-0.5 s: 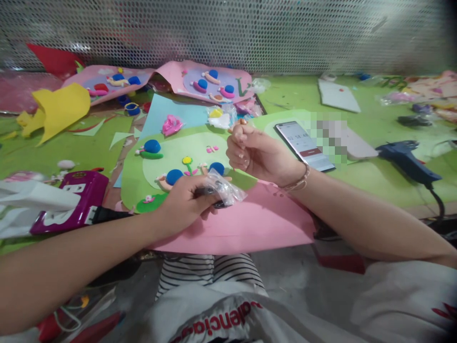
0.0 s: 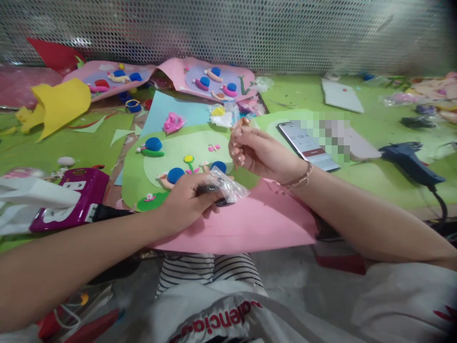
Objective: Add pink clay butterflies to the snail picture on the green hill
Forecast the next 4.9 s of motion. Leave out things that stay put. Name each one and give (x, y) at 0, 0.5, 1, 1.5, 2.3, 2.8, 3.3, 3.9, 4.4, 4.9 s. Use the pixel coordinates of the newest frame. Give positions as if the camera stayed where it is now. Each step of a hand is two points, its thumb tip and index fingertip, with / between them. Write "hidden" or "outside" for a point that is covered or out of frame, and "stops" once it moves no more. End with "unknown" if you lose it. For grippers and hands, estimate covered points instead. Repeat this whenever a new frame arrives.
clear plastic bag of black clay: (221, 191) (222, 191) (221, 189) (222, 190) (222, 190) (223, 189) (219, 179) stops
left hand: (225, 190)/(216, 205) (224, 190)/(215, 205) (225, 189)/(215, 205) (226, 190)/(215, 204) (226, 190)/(217, 202) (226, 189)/(217, 202) (230, 179)/(216, 188) (226, 180)/(216, 192) stops
right hand: (232, 137)/(237, 140) (234, 139)/(255, 142) (237, 139)/(253, 141) (233, 143)/(236, 136) (225, 149)/(224, 146) (225, 152)/(223, 148) (228, 148)/(226, 153) (228, 152)/(227, 146) (227, 156)/(227, 148) (229, 150)/(231, 142)

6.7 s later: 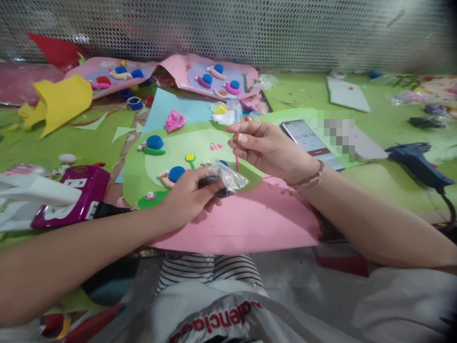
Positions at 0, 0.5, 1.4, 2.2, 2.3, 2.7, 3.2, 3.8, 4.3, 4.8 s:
clear plastic bag of black clay: (224, 181) (224, 181) (227, 195) (225, 204) (225, 205) (224, 210) stops
left hand: (234, 181)/(219, 194) (233, 183)/(219, 195) (229, 195)/(234, 189) (241, 234)/(251, 205) (243, 214)/(252, 186) (202, 55)/(200, 38) (247, 69)/(235, 28) (243, 67)/(222, 20) (249, 77)/(242, 28) (253, 80)/(238, 39)
right hand: (235, 137)/(230, 130) (237, 137)/(231, 130) (238, 134)/(225, 129) (245, 122)/(232, 120) (250, 115)/(234, 114) (263, 104)/(229, 110) (283, 91)/(228, 110) (297, 83)/(227, 103) (289, 87)/(224, 112) (291, 87)/(228, 110)

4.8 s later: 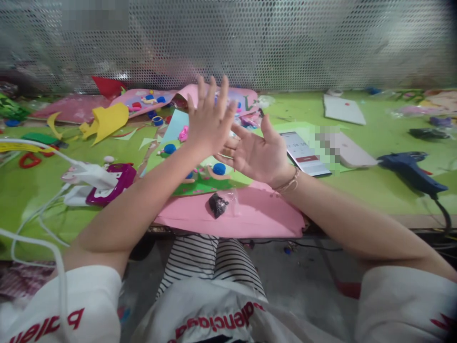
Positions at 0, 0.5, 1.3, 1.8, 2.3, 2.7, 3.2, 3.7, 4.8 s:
tiny strand of black clay: hidden hidden (209, 145) (218, 144) (229, 142) (216, 139) (220, 147) stops
left hand: (240, 105)/(231, 79) (230, 98)/(225, 88) (200, 103)/(236, 109) (215, 109)/(261, 123) (192, 103)/(224, 113) (246, 223)/(251, 209) (231, 233)/(243, 214) stops
right hand: (260, 110)/(221, 124) (263, 112)/(223, 124) (225, 149)/(221, 148) (223, 153)/(221, 158) (231, 140)/(230, 141) (218, 137)/(218, 138) (221, 143)/(221, 144) stops

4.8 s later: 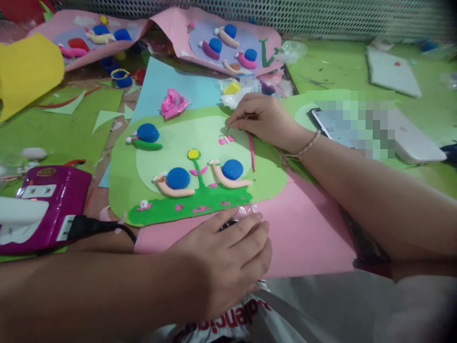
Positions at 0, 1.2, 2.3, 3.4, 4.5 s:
left hand: (262, 279)/(271, 246) (261, 280)/(271, 244) (211, 136)/(223, 133) (215, 137)/(222, 135) (209, 138)/(220, 131)

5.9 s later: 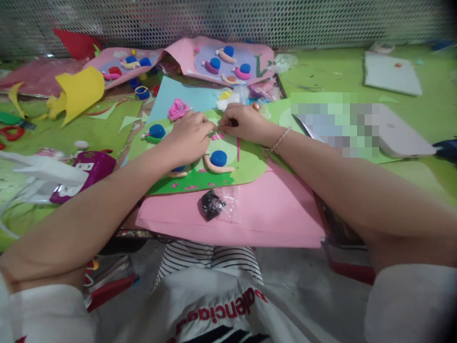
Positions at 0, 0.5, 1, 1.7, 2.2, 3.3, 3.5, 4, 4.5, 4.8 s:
clear plastic bag of black clay: (216, 204) (216, 204) (216, 204) (216, 204) (216, 204) (216, 204) (216, 204) (220, 200) (223, 173) (212, 157)
left hand: (204, 135)/(215, 132) (204, 135)/(215, 133) (205, 136)/(217, 135) (204, 133)/(215, 129) (204, 135)/(214, 133) (206, 129)/(212, 130) (226, 197)/(206, 177) (226, 210)/(221, 194) (225, 174)/(222, 182) (215, 150)/(210, 164)
right hand: (225, 128)/(224, 130) (226, 130)/(225, 130) (226, 129)/(225, 130) (227, 122)/(223, 124) (228, 125)/(222, 125) (231, 117)/(229, 123) (235, 99)/(233, 108) (237, 129)/(238, 136) (238, 132)/(241, 138) (230, 144)/(228, 148)

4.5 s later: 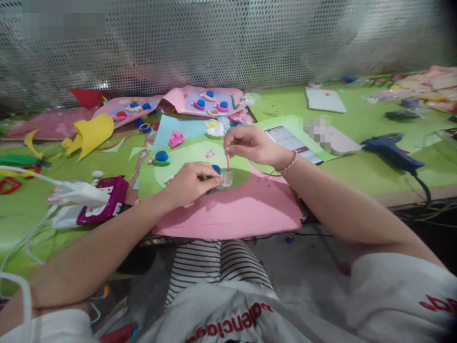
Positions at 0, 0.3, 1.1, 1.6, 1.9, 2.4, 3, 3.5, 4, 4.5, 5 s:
clear plastic bag of black clay: (220, 180) (210, 169) (217, 177) (230, 186) (224, 190) (215, 178) (228, 182) (240, 180) (262, 125) (245, 108) (245, 108)
left hand: (221, 180)/(220, 187) (212, 164)/(210, 174) (220, 175)/(221, 184) (239, 205)/(228, 197) (241, 199)/(219, 200) (226, 174)/(214, 189) (230, 188)/(223, 200) (229, 186)/(219, 201) (226, 189)/(222, 204) (235, 210)/(223, 220) (235, 214)/(224, 221)
right hand: (226, 149)/(229, 153) (222, 158)/(221, 161) (225, 174)/(226, 171) (222, 193)/(229, 185) (223, 190)/(236, 183) (220, 183)/(227, 187) (227, 180)/(246, 179) (238, 170)/(255, 171) (259, 106)/(273, 124) (231, 144)/(233, 144) (237, 158)/(234, 151)

